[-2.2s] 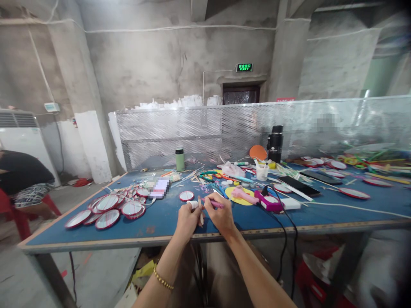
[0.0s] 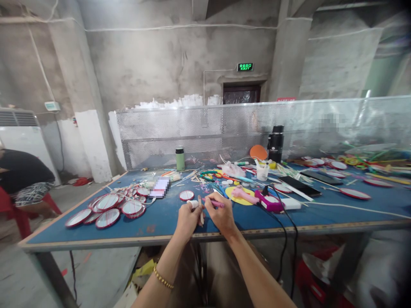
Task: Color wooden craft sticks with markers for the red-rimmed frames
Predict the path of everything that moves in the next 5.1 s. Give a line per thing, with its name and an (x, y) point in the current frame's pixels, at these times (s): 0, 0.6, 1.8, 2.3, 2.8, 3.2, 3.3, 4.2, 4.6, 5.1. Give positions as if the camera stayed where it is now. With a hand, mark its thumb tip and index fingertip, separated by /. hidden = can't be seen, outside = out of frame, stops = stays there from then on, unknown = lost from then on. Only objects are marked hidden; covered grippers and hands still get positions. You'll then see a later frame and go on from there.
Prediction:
magenta marker: (216, 204) (216, 203) (216, 203) (217, 204) (217, 203) (217, 203) (216, 203) (215, 203) (220, 200) (219, 212)
left hand: (204, 205)/(203, 215) (204, 205)/(203, 215) (204, 204)/(203, 215) (204, 204)/(204, 214) (204, 204)/(203, 215) (204, 204)/(203, 215) (204, 204)/(203, 215) (204, 204)/(204, 216) (204, 204)/(205, 210) (203, 206)/(204, 205)
right hand: (207, 198)/(206, 204) (207, 198)/(205, 205) (207, 198)/(206, 205) (207, 198)/(207, 205) (208, 198)/(206, 204) (207, 198)/(206, 204) (207, 198)/(206, 205) (205, 198)/(203, 204) (210, 194)/(208, 196) (213, 207)/(209, 202)

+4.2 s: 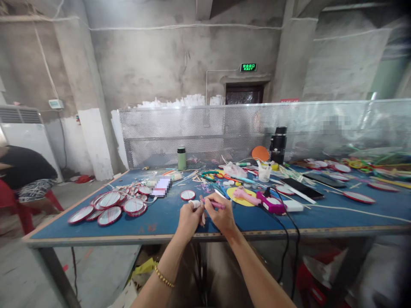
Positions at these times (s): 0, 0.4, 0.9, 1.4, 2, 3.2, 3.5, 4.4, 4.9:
magenta marker: (216, 204) (222, 200) (220, 212) (215, 204) (209, 194) stops
left hand: (206, 204)/(205, 216) (206, 204)/(206, 210) (205, 206)/(205, 205) stops
right hand: (207, 198)/(205, 204) (212, 194)/(210, 196) (214, 208)/(210, 202) (209, 210)/(205, 206) (208, 184)/(210, 183) (216, 185)/(217, 181) (216, 189)/(217, 186) (214, 186)/(215, 182) unknown

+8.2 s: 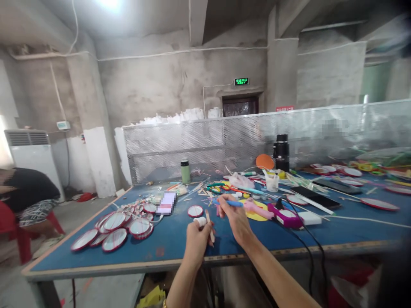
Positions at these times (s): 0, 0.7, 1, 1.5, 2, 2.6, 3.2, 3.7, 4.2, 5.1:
wooden craft stick: (210, 226) (202, 226) (201, 223) (207, 226) stops
blue marker: (231, 204) (228, 217) (214, 223) (218, 188) (239, 219) (243, 222) (221, 231) (223, 233) stops
left hand: (213, 221)/(214, 226) (203, 216)/(204, 219) (204, 217)/(204, 219) (211, 221)/(211, 226) (218, 225)/(218, 229) (217, 225)/(217, 229) (215, 225)/(215, 228) stops
right hand: (219, 199)/(218, 204) (218, 211)/(212, 209) (214, 221)/(207, 218) (215, 189)/(209, 186) (225, 212)/(222, 214) (227, 214)/(224, 214) (221, 225)/(217, 230) (225, 197)/(225, 200) unknown

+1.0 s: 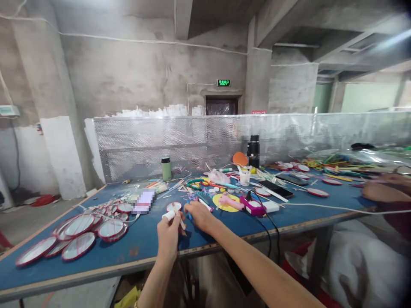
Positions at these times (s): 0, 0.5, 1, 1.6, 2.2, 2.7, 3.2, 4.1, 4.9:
wooden craft stick: (179, 218) (185, 220) (190, 221) stops
blue marker: (190, 216) (195, 183) (210, 211) (214, 213) (196, 223) stops
left hand: (182, 211)/(183, 214) (189, 215)/(189, 220) (195, 218)/(195, 222) stops
right hand: (192, 215)/(186, 213) (194, 184)/(189, 182) (202, 205)/(200, 208) (204, 207)/(201, 207) (199, 218)/(195, 223) (204, 191)/(203, 194) unknown

